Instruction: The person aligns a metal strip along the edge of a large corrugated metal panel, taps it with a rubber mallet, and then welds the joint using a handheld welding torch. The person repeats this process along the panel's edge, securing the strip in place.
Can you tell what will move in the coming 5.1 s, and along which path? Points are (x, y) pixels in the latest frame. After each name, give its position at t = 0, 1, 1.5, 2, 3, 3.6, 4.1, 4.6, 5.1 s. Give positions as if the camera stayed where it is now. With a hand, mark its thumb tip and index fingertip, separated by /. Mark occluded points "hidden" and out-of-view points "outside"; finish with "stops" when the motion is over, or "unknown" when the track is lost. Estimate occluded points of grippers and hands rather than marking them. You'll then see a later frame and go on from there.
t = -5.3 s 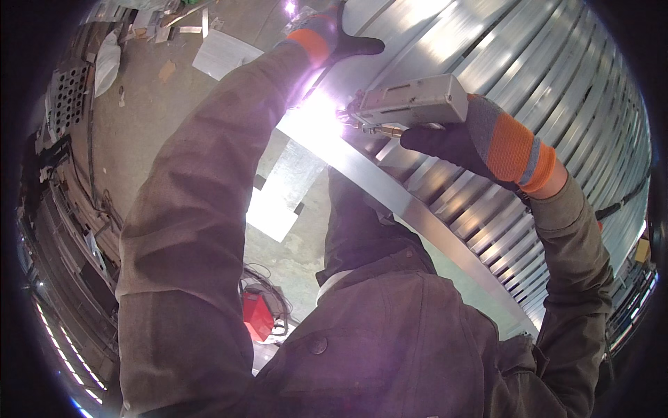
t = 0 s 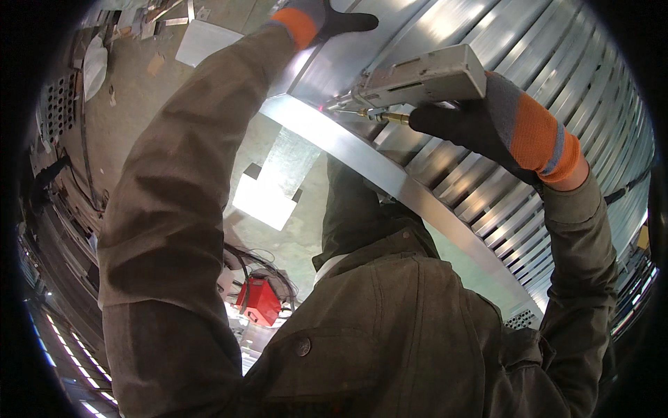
silver handheld welding torch: (420, 84) (438, 80) (451, 143) (427, 94) (413, 82) stops
left hand: (374, 20)/outside (368, 26)/outside (267, 75)/(252, 68) (348, 133)/(332, 136) (351, 144)/(337, 139) (349, 143)/(336, 145) (347, 146)/(336, 144) (347, 141)/(333, 142) (348, 139)/(334, 139)
right hand: (419, 124)/(405, 86) (452, 130)/(441, 92) (455, 189)/(449, 150) (434, 137)/(422, 108) (426, 119)/(405, 103) (417, 113)/(405, 91) (418, 112)/(409, 93) (421, 118)/(405, 99) (434, 122)/(408, 107)

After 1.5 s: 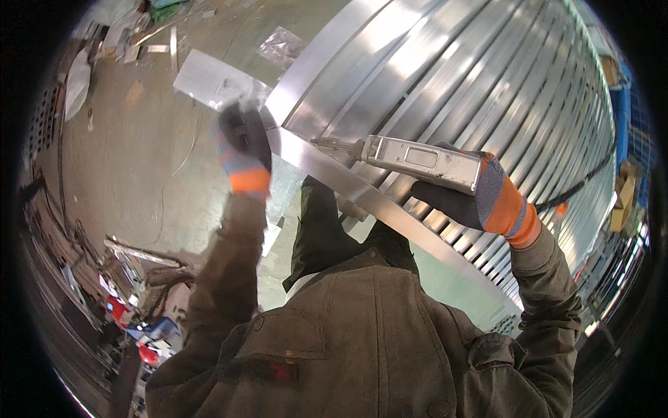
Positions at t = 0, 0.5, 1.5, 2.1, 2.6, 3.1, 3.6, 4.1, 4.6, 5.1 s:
silver handheld welding torch: (417, 161) (397, 126) (385, 116) (383, 115) (383, 114) (383, 113) (385, 113) (383, 111) (376, 105) (385, 110)
left hand: (262, 109)/(246, 102) (328, 162)/(312, 166) (330, 171)/(317, 168) (328, 171)/(315, 173) (327, 174)/(315, 173) (328, 169)/(313, 171) stops
right hand: (423, 195)/(416, 166) (403, 159)/(393, 137) (396, 145)/(379, 134) (390, 141)/(380, 124) (390, 140)/(382, 125) (393, 145)/(379, 131) (402, 147)/(382, 137) (402, 143)/(379, 134) (388, 134)/(382, 124) (403, 145)/(383, 139)

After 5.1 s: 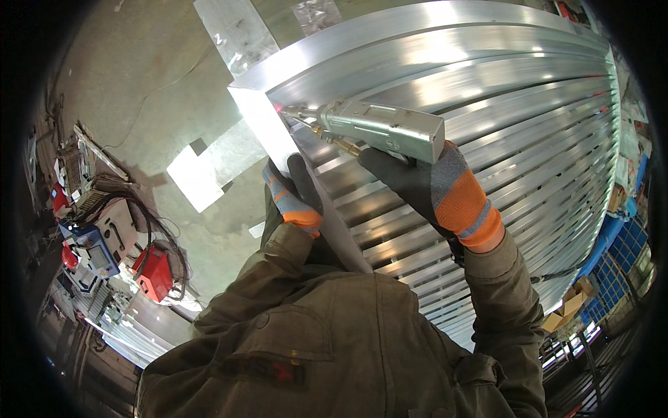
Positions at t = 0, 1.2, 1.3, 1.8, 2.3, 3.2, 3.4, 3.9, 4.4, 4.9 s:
silver handheld welding torch: (380, 127) (373, 128) (374, 127) (429, 161) (385, 253) (394, 210) (388, 200) (379, 192) stops
left hand: (299, 158)/(283, 147) (295, 159)/(281, 151) (293, 157)/(285, 150) (292, 154)/(279, 146) (352, 98)/(340, 89) (360, 110)/(333, 107) (358, 110)/(333, 106) (358, 109)/(332, 105) (362, 110)/(335, 105) (350, 106)/(331, 101)
right hand: (380, 172)/(362, 156) (365, 163)/(359, 136) (369, 158)/(361, 132) (414, 204)/(418, 165) (378, 281)/(388, 254) (385, 252)/(388, 216) (384, 236)/(383, 206) (380, 224)/(379, 199) (383, 225)/(379, 198) (389, 230)/(375, 192)

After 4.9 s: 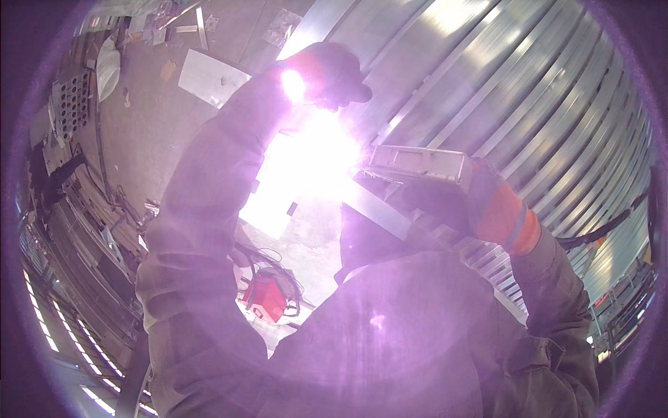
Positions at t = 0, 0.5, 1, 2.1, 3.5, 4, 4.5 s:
silver handheld welding torch: (413, 166) (417, 166) (419, 168) (422, 166) (475, 222) (454, 206) (447, 200)
left hand: (358, 95)/(336, 99) (362, 93)/(340, 98) (360, 95)/(339, 98) (362, 94)/(341, 96) (399, 126)/(374, 125) (400, 123)/(374, 126) (399, 123)/(378, 121)
right hand: (430, 209)/(412, 171) (426, 198)/(416, 176) (424, 198)/(407, 174) (429, 204)/(422, 185) (474, 263)/(468, 229) (464, 239)/(450, 208) (453, 233)/(444, 202)

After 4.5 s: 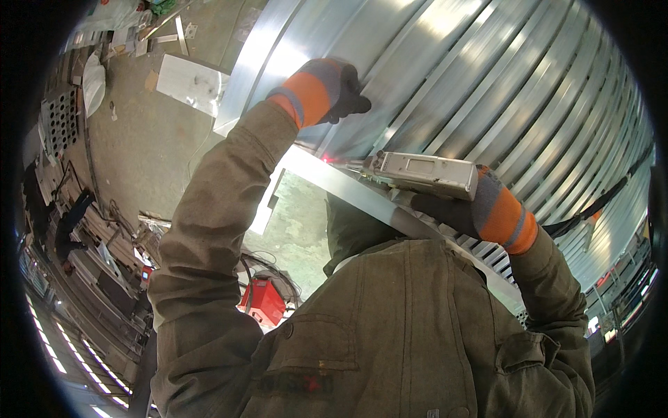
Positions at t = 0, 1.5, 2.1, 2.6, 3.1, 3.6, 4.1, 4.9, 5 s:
silver handheld welding torch: (422, 173) (424, 173) (429, 174) (430, 174) (425, 169) (488, 249) (528, 258) (454, 191) (452, 188)
left hand: (368, 103)/(347, 105) (355, 105)/(347, 102) (369, 93)/(347, 100) (375, 103)/(351, 106) (370, 98)/(343, 107) (397, 127)/(377, 121) (398, 125)/(371, 125) (395, 125)/(375, 120) (398, 120)/(370, 126)
right hand: (432, 207)/(419, 177) (440, 194)/(414, 173) (446, 203)/(443, 183) (445, 206)/(434, 188) (443, 211)/(434, 186) (482, 285)/(486, 259) (524, 276)/(531, 263) (459, 221)/(454, 198) (456, 219)/(451, 198)

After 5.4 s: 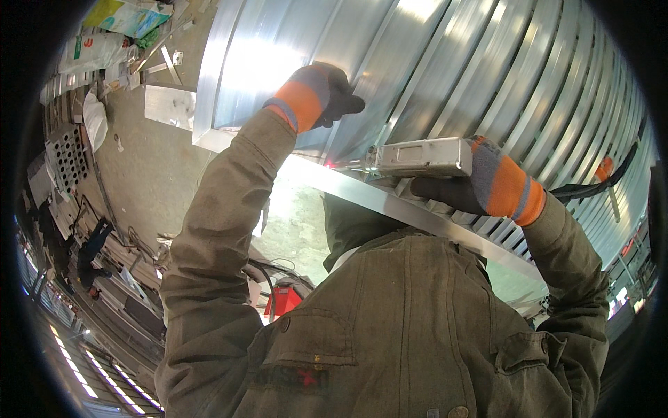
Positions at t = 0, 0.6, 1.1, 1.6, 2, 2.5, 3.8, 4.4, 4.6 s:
silver handheld welding torch: (417, 158) (417, 155) (419, 154) (421, 155) (422, 155) (425, 156) (485, 204) (477, 192) (484, 197)
left hand: (361, 100)/(341, 109) (361, 103)/(343, 104) (357, 95)/(340, 105) (359, 99)/(340, 107) (361, 105)/(343, 105) (356, 108)/(338, 108) (394, 122)/(371, 126) (396, 122)/(376, 128) (395, 129)/(373, 128)
right hand: (433, 183)/(425, 164) (428, 186)/(412, 159) (430, 187)/(417, 166) (438, 189)/(419, 162) (431, 186)/(412, 170) (432, 194)/(416, 173) (490, 241)/(481, 206) (479, 225)/(474, 198) (485, 232)/(482, 203)

